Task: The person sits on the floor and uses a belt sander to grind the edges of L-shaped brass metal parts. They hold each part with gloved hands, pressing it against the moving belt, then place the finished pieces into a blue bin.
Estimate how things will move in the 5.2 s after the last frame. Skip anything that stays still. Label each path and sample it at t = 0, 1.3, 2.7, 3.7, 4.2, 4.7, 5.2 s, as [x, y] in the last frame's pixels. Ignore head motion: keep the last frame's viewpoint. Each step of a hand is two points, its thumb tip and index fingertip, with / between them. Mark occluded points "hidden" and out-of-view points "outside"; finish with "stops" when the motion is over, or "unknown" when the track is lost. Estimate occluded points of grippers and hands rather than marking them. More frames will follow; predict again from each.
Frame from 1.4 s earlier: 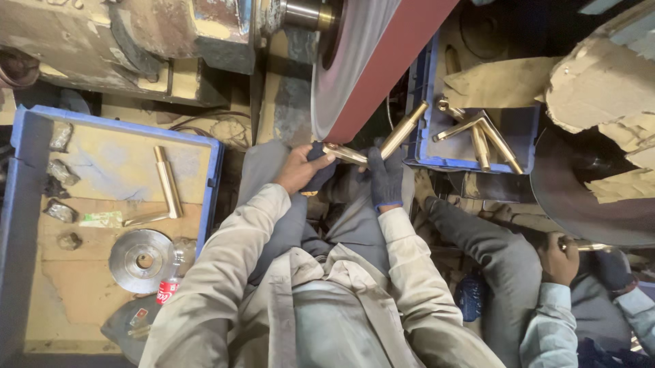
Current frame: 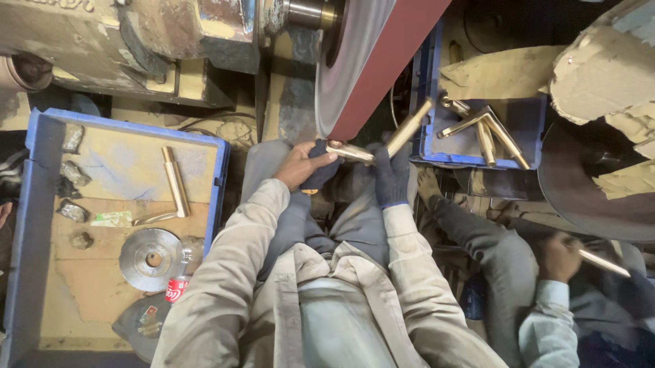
L-shaped brass part: [377, 155] [372, 156] [348, 145] [366, 152] [364, 149] [363, 144] [355, 144]
dark cloth pad with orange patch: [320, 171] [322, 166] [312, 159] [306, 171] [306, 168] [314, 163] [305, 164]
left hand: [334, 156]/[337, 149] [328, 151]/[329, 151] [315, 138]/[317, 139] [316, 162]/[316, 149] [317, 156]/[317, 147] [322, 149]/[321, 144] [318, 145]/[315, 139]
right hand: [381, 147]/[387, 138] [371, 146]/[372, 139] [361, 153]/[367, 129] [371, 154]/[377, 142] [366, 155]/[379, 140] [368, 146]/[375, 132] [362, 144]/[365, 129]

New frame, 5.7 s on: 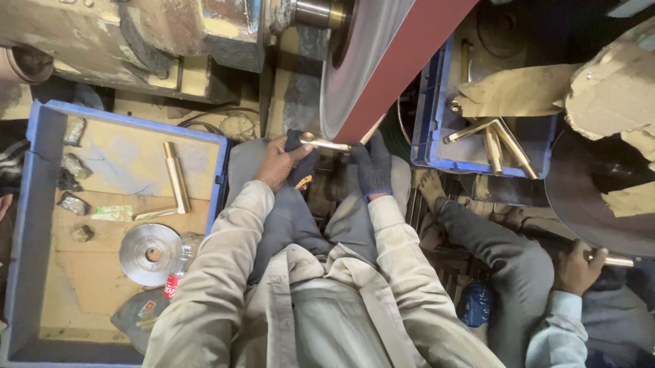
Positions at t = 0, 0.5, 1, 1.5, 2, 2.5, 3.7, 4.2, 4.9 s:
L-shaped brass part: [346, 146] [346, 146] [352, 147] [346, 145] [340, 147] [346, 147] [345, 150] [362, 150] [362, 148]
dark cloth pad with orange patch: [302, 166] [303, 164] [309, 164] [305, 161] [303, 162] [309, 162] [301, 169] [315, 167] [313, 170]
left hand: [313, 144]/[312, 135] [309, 147]/[310, 142] [320, 143]/[317, 142] [310, 144]/[311, 140] [312, 140]/[310, 140] [316, 142]/[315, 140] [310, 147]/[310, 144] [323, 149]/[319, 151] [320, 152]/[322, 148]
right hand: [356, 146]/[360, 127] [356, 143]/[357, 135] [362, 140]/[361, 141] [360, 136]/[357, 136] [358, 132]/[356, 143] [363, 134]/[360, 143] [355, 137]/[354, 140] [374, 141]/[372, 147] [375, 141]/[377, 145]

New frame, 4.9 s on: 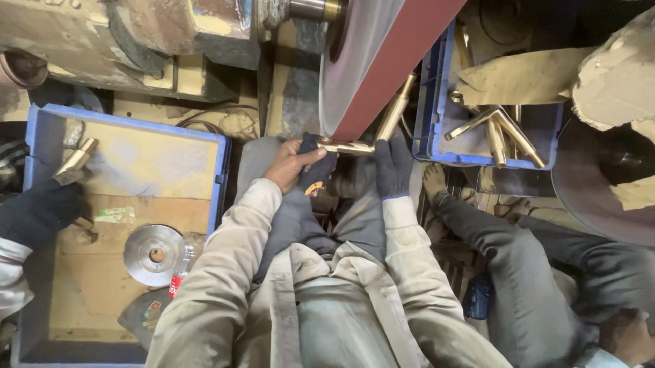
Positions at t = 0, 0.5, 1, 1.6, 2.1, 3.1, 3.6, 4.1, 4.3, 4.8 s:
L-shaped brass part: [366, 148] [343, 145] [353, 146] [354, 149] [346, 144] [347, 149] [329, 147] [352, 196] [341, 205] [340, 199]
dark cloth pad with orange patch: [316, 170] [316, 162] [314, 166] [310, 171] [311, 165] [304, 172] [300, 168] [303, 178] [307, 178] [314, 177]
left hand: [324, 152]/[326, 147] [322, 141]/[318, 144] [320, 146]/[321, 146] [317, 153]/[318, 146] [318, 144]/[317, 145] [312, 152]/[313, 143] [306, 145]/[307, 147] [317, 161]/[323, 152] [321, 161]/[330, 153] [335, 165]/[344, 156]
right hand: [379, 141]/[381, 145] [367, 125]/[358, 133] [372, 132]/[366, 132] [374, 137]/[378, 117] [368, 129]/[362, 128] [366, 139]/[365, 135] [351, 133]/[345, 142] [363, 193]/[360, 180] [365, 202]/[352, 197] [357, 204]/[348, 198]

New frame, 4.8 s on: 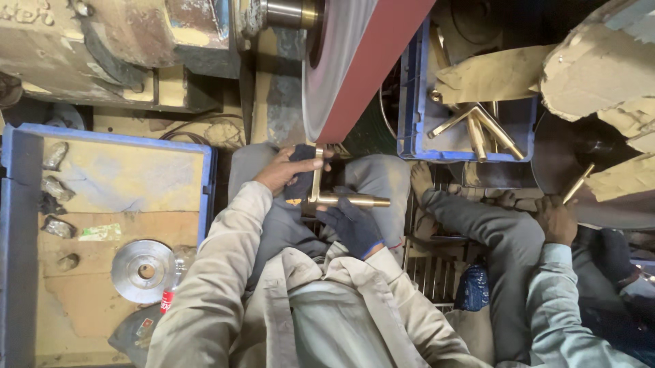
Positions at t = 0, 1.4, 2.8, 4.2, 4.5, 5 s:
L-shaped brass part: [327, 198] [329, 194] [342, 200] [339, 154] [339, 167] [368, 209]
dark cloth pad with orange patch: [300, 178] [301, 175] [306, 175] [307, 162] [300, 171] [292, 208]
left hand: [319, 164]/[329, 155] [305, 152]/[322, 153] [311, 151]/[314, 150] [303, 137]/[302, 143] [296, 146]/[297, 148] [295, 181]/[301, 170]
right hand: [345, 202]/[336, 197] [348, 191]/[339, 190] [369, 194]/[353, 191] [362, 144]/[350, 144] [362, 153]/[355, 151] [388, 169]/[366, 166]

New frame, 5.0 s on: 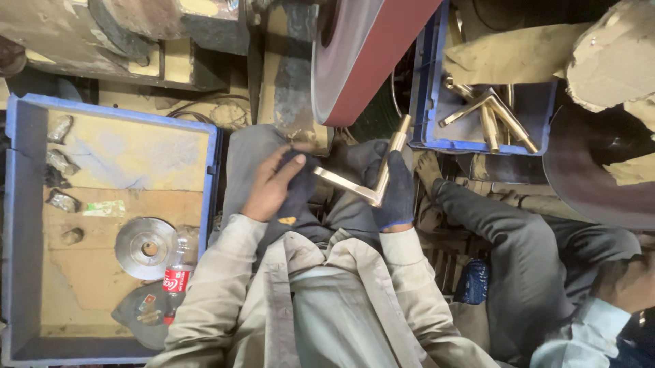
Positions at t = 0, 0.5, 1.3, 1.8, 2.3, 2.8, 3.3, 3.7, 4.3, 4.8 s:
L-shaped brass part: [375, 193] [384, 194] [358, 144] [344, 130] [334, 129] [326, 127] [320, 128] [317, 127] [317, 126] [328, 130]
dark cloth pad with orange patch: [297, 187] [265, 188] [302, 154] [303, 144] [295, 141] [291, 141] [287, 141] [284, 142] [283, 142] [292, 144]
left hand: [301, 159]/[308, 149] [278, 197]/[261, 165] [312, 143]/[318, 135] [310, 124]/[313, 125] [303, 119]/[308, 120] [296, 120]/[301, 122] [291, 121]/[295, 125] [288, 121]/[292, 123] [287, 123]/[291, 132] [297, 125]/[300, 128]
right hand: [398, 153]/[376, 149] [405, 154]/[382, 145] [381, 117]/[372, 121] [371, 113]/[362, 116] [365, 114]/[358, 124] [358, 108]/[350, 117] [353, 111]/[346, 119] [349, 109]/[342, 118] [351, 112]/[343, 120] [356, 115]/[353, 122]

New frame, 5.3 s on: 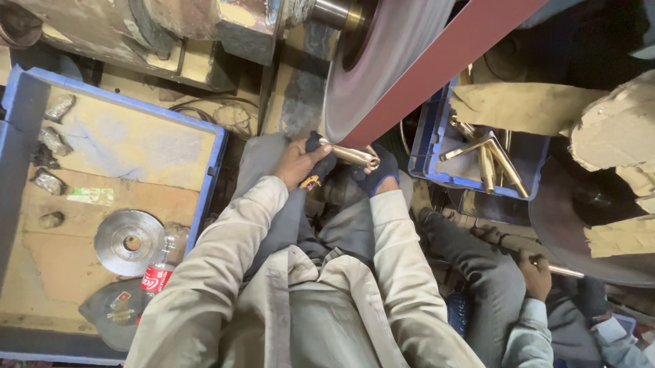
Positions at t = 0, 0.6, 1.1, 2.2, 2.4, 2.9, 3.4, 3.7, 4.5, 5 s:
L-shaped brass part: [353, 155] [365, 215] [356, 240] [352, 189] [354, 178] [353, 157] [349, 173] [296, 191] [139, 174] hidden
dark cloth pad with orange patch: [318, 164] [310, 185] [318, 189] [318, 175] [320, 171] [321, 165] [314, 194] [304, 226] [153, 199] [210, 157]
left hand: [329, 146]/[332, 150] [317, 169]/[328, 160] [326, 180]/[336, 171] [326, 155]/[330, 159] [326, 151]/[330, 156] [325, 141]/[331, 147] [312, 172]/[325, 181] [303, 197]/[306, 188] [119, 170]/[139, 164] [202, 136]/[206, 138]
right hand: [380, 148]/[371, 148] [396, 202]/[387, 191] [396, 239]/[378, 236] [385, 192]/[372, 185] [386, 179]/[370, 173] [381, 154]/[363, 152] [377, 173]/[369, 173] [320, 202]/[316, 194] [334, 204]/[326, 195] [351, 195]/[346, 184]

